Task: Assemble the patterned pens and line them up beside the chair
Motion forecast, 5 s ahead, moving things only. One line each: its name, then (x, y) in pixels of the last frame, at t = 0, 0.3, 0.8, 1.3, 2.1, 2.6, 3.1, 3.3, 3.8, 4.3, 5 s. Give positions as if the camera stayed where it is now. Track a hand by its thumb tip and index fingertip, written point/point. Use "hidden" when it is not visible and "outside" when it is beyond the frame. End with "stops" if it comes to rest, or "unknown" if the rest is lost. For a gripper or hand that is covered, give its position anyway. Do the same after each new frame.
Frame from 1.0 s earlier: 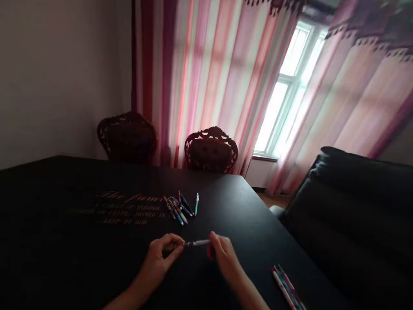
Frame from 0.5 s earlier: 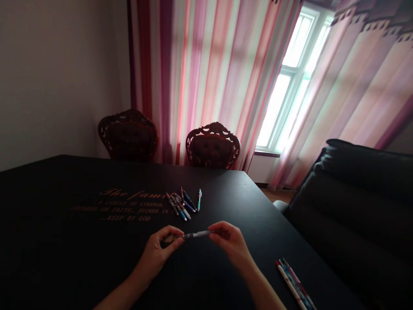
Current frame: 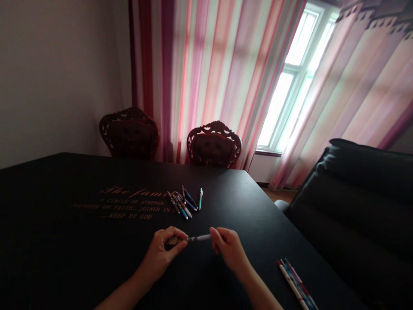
grey patterned pen with gold ornament: (194, 239) (192, 237) (193, 237) (193, 237) (194, 240) (197, 229) (194, 231) (194, 232) (231, 219) (329, 307) (308, 286)
left hand: (187, 242)/(187, 241) (186, 239)/(185, 238) (186, 239)/(185, 238) (186, 240)/(186, 238) (188, 243)/(187, 240) (176, 224)/(182, 222) (171, 221)/(180, 221) (171, 221)/(180, 221) (178, 226)/(187, 227) (182, 227)/(188, 229) (182, 230)/(190, 232)
right hand: (210, 229)/(214, 249) (208, 233)/(207, 240) (207, 237)/(208, 237) (207, 237)/(208, 237) (207, 235)/(209, 243) (211, 230)/(211, 233) (206, 236)/(207, 239) (205, 239)/(204, 238) (247, 228)/(244, 228) outside outside

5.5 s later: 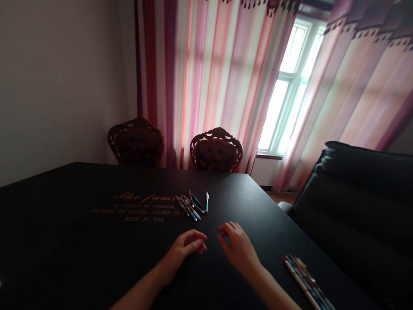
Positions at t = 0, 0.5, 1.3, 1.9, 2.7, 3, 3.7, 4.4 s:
left hand: (203, 241)/(207, 240) (203, 242)/(207, 241) (200, 233)/(198, 232) (197, 231)/(196, 233) stops
right hand: (221, 236)/(218, 233) (203, 214)/(201, 217) (228, 226)/(227, 245) (229, 227)/(225, 244) (225, 232)/(222, 234) (224, 232)/(222, 234) (226, 229)/(222, 237) (223, 236)/(222, 235)

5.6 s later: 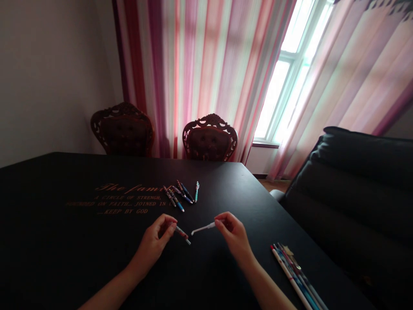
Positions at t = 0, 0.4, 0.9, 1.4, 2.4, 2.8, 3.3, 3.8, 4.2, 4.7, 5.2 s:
white pen barrel with red pattern: (179, 230) (175, 228) (182, 227) (181, 227) (179, 229) (177, 232) (177, 232) (174, 228) (170, 220) (180, 237) (182, 238)
white pen grip section: (213, 225) (215, 223) (208, 226) (218, 219) (208, 238) (208, 238) (208, 238) (206, 231) hidden hidden hidden
thin white ink refill: (201, 228) (203, 228) (196, 227) (196, 226) (181, 233) stops
small grey pen clicker button: (188, 242) (188, 244) (188, 244) (188, 244) (188, 244) (188, 244) (188, 244) (188, 244) (189, 244) (197, 230) hidden
small metal pen spring: hidden hidden hidden (210, 225) (208, 224) (199, 236) stops
left hand: (178, 225)/(177, 226) (174, 222)/(172, 226) (182, 239)/(190, 227) (183, 242)/(191, 228) (180, 231)/(183, 234) (172, 222)/(176, 221) (173, 226)/(174, 225) (175, 229)/(176, 230) (172, 218)/(174, 213) (187, 241)/(190, 239) (187, 243)/(192, 239)
right hand: (216, 221)/(215, 222) (217, 219)/(217, 221) (211, 227)/(208, 224) (223, 216)/(221, 217) (213, 226)/(210, 227) (211, 225)/(207, 225) (216, 225)/(215, 228) (214, 232)/(212, 231) (190, 244)/(191, 240) (204, 232)/(200, 234) (202, 235)/(194, 237)

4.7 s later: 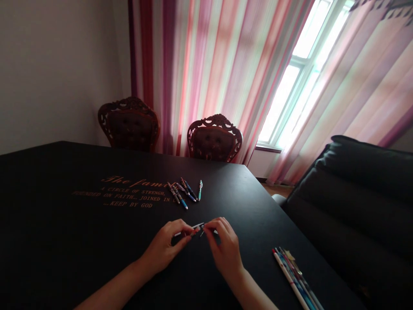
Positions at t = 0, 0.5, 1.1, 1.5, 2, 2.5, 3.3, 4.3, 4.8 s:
white pen barrel with red pattern: (186, 232) (187, 234) (184, 222) (185, 226) (187, 235) (186, 235) (177, 218) (176, 217) (178, 222)
thin white ink refill: (196, 226) (196, 226) (196, 226) (196, 226) (196, 226) (196, 226) (196, 226) (186, 223) (198, 216)
small white pen click cam: (196, 232) (196, 232) (196, 232) (196, 233) (202, 224) hidden hidden hidden hidden
left hand: (192, 237)/(195, 236) (192, 239)/(197, 236) (185, 222)/(187, 220) (188, 224)/(189, 222) (194, 235)/(195, 233) (194, 239)/(197, 236) (181, 217)/(182, 215) (179, 217)/(181, 214) (184, 223)/(187, 221)
right hand: (209, 229)/(205, 231) (207, 233)/(200, 234) (203, 230)/(197, 228) (200, 233)/(194, 235) (208, 225)/(206, 226) (203, 227)/(202, 227) (208, 225)/(203, 220) (194, 226)/(192, 227) (210, 219)/(206, 219)

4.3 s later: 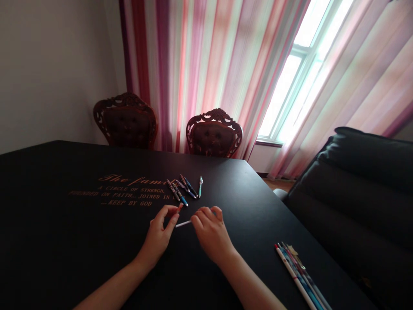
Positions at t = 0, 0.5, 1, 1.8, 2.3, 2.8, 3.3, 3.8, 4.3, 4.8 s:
white pen barrel with red pattern: (176, 215) (178, 220) (181, 215) (183, 221) (188, 228) (188, 229) (184, 221) (185, 223) stops
white pen grip section: (214, 227) (214, 227) (214, 227) (214, 227) (214, 227) (214, 227) (215, 222) (225, 207) (223, 209) (220, 212)
thin white ink refill: (185, 223) (198, 215) (187, 198) (194, 205) (203, 217) (206, 219) (198, 207) (201, 213) (204, 217) (203, 217)
small metal pen spring: (203, 231) (203, 231) (203, 231) (210, 217) (215, 208) (212, 214) (201, 202) (205, 209) (208, 213) hidden
left hand: (179, 214)/(181, 212) (184, 221)/(188, 219) (183, 216)/(185, 216) (186, 221)/(189, 220) (190, 230)/(193, 229) (192, 231)/(196, 231) (187, 222)/(189, 223) (187, 224)/(188, 223) stops
right hand: (195, 223)/(193, 225) (211, 216)/(207, 216) (214, 218)/(211, 212) (205, 229)/(203, 230) (221, 209)/(218, 206) (216, 212)/(214, 209) (217, 222)/(216, 219) (230, 206)/(226, 204) (228, 208)/(223, 205) (224, 210)/(219, 208)

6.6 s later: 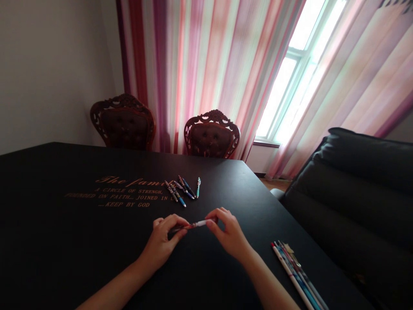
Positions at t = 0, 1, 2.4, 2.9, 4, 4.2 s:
white pen barrel with red pattern: (185, 227) (185, 228) (185, 227) (189, 213) (187, 216) (187, 217)
white pen grip section: (202, 223) (202, 226) (202, 225) (209, 215) (206, 220) (206, 220)
left hand: (188, 230)/(190, 229) (188, 231)/(189, 229) (188, 231)/(188, 230) (174, 210)/(181, 208) (172, 210)/(177, 211) (175, 215)/(178, 212)

